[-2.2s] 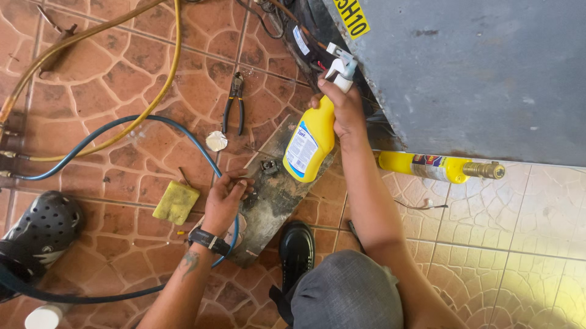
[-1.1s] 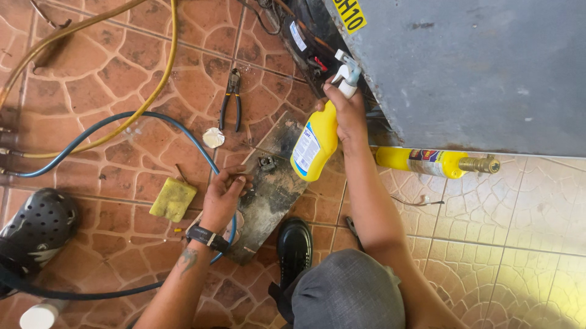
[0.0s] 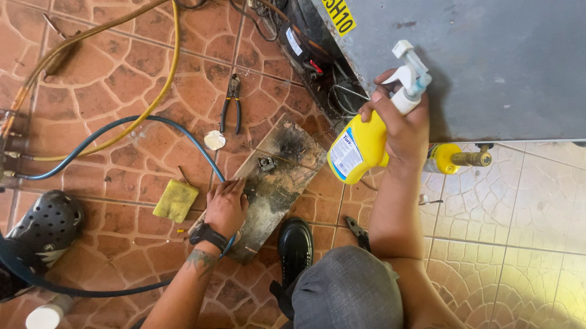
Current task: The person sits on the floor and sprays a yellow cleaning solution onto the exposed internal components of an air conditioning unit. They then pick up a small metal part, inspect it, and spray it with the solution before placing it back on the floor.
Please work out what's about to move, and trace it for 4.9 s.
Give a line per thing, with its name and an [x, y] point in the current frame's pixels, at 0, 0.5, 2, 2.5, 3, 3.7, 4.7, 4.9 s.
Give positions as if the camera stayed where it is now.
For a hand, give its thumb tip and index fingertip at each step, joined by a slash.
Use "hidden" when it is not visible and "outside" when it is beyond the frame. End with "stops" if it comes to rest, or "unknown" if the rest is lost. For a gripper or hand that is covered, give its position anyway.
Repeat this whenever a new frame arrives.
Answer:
yellow spray bottle: [367, 137] [381, 141] [287, 109] [296, 113] [298, 118] [308, 115] stops
right hand: [374, 97]/[384, 81] [392, 99]/[402, 83] [292, 48]/[293, 48] [302, 54]/[304, 53] [305, 67]/[310, 63] [312, 87]/[321, 76] stops

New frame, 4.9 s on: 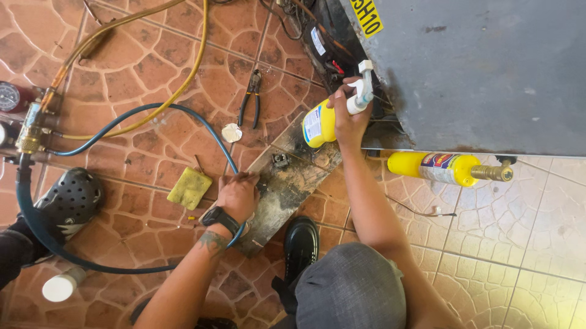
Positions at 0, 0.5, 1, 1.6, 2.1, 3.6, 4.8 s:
yellow spray bottle: [329, 118] [325, 122] [328, 118] [330, 118] [330, 115] [330, 96] [321, 91]
orange-brown refrigerant hose: [144, 14] [156, 4] [136, 7] outside outside outside outside
left hand: [255, 190]/[257, 176] [219, 34]/[218, 34] outside outside outside [239, 96]/[234, 69] [240, 96]/[235, 72]
right hand: [338, 93]/[347, 82] [332, 101]/[341, 90] [332, 101]/[340, 92] [332, 102]/[341, 94] [331, 100]/[339, 96] [327, 55]/[332, 48] [316, 45]/[317, 46]

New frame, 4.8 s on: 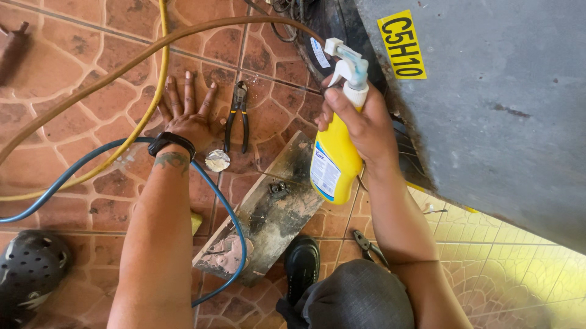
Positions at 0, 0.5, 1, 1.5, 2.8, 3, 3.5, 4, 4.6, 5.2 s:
yellow spray bottle: [339, 149] [345, 156] [339, 152] [349, 158] [346, 159] [345, 162] [337, 158] [344, 159] stops
right hand: [329, 95]/[327, 87] [344, 99]/[340, 93] [334, 97]/[332, 90] [359, 108]/[353, 97] [356, 108]/[349, 97] [352, 109]/[346, 99] [344, 105]/[337, 96] [354, 106]/[347, 98] [350, 110]/[345, 101] [355, 110]/[350, 100]

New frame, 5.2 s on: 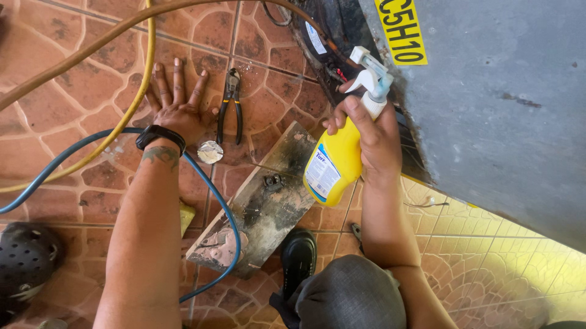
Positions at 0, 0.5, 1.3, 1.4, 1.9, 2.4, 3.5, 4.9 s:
yellow spray bottle: [340, 152] [332, 145] [334, 153] [328, 148] [327, 135] [321, 150] [324, 148] [287, 121]
right hand: [350, 100]/[346, 89] [345, 82]/[339, 78] [348, 102]/[345, 89] [342, 104]/[341, 89] [348, 121]/[356, 99] [326, 156]/[340, 131] [320, 148]/[347, 126] [270, 140]/[279, 116]

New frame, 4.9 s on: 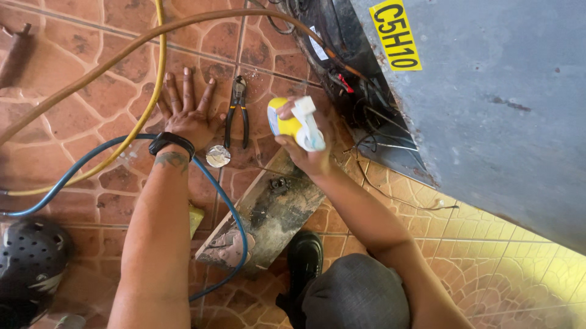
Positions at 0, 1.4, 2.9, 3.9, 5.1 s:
right hand: [276, 139]/[284, 117] [349, 103]/[339, 74] [346, 91]/[325, 65] [348, 95]/[325, 63] [337, 97]/[325, 64]

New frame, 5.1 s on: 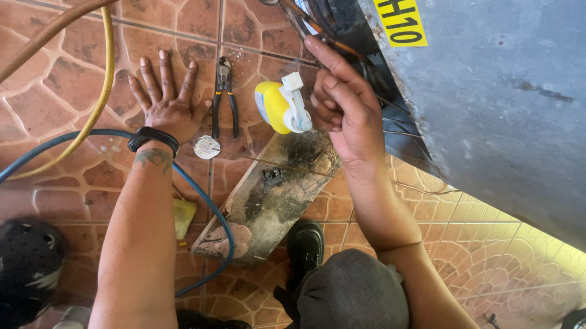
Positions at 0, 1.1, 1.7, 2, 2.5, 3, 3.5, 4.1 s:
right hand: [327, 83]/[312, 42] [338, 82]/[318, 60] [323, 85]/[311, 52] [321, 85]/[314, 41] [328, 81]/[319, 40] [333, 79]/[328, 38] [337, 76]/[329, 37] [341, 93]/[342, 79]

